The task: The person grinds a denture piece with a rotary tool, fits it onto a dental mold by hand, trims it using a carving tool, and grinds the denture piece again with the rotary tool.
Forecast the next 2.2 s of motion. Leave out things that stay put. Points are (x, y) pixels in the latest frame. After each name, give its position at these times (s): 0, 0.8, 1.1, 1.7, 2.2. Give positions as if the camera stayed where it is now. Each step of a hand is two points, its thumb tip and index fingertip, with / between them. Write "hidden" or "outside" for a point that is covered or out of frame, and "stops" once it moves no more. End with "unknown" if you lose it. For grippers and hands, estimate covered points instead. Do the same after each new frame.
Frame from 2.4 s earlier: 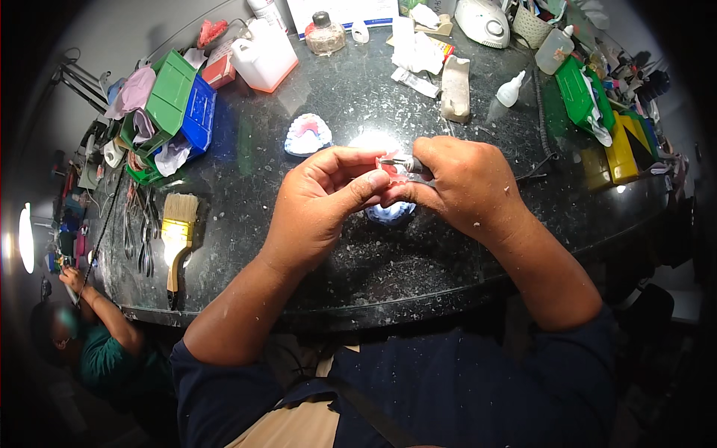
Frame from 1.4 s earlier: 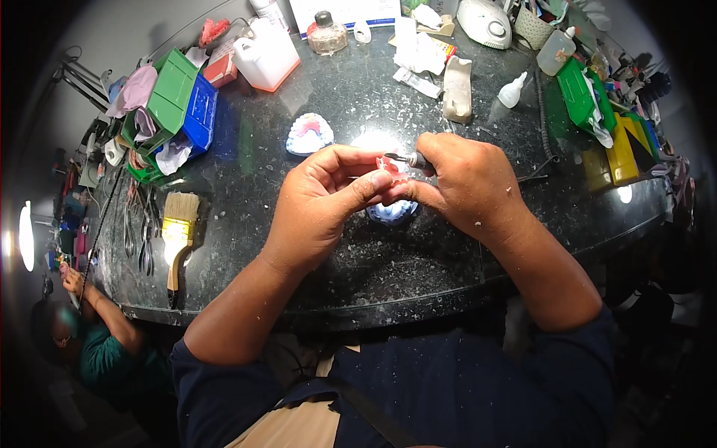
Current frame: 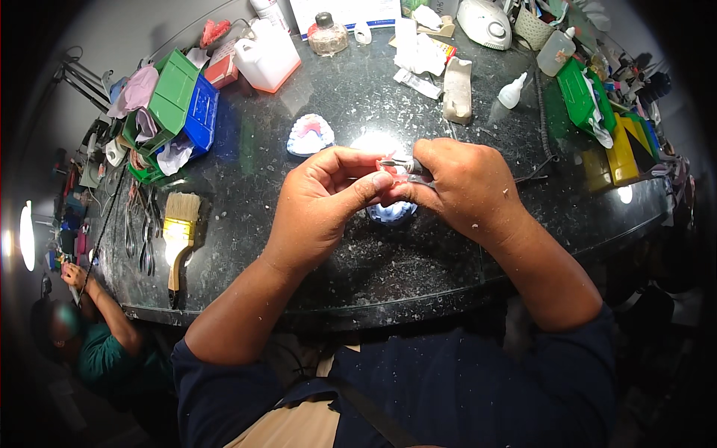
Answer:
pink denture piece: (392, 172) (364, 146) (363, 144) (361, 154) (367, 149)
gray rotary tool: (420, 167) (458, 119) (461, 124) (490, 126) hidden
metal carving tool: hidden (423, 161) (423, 161) (408, 156) (433, 139)
left hand: (378, 174)/(382, 156) (346, 149)/(355, 116) (344, 149)/(354, 118) (364, 171)/(356, 128) (362, 166)/(360, 145)
right hand: (394, 191)/(429, 164) (451, 125)/(456, 109) (452, 128)/(460, 115) (425, 155)/(430, 150) (454, 132)/(429, 112)

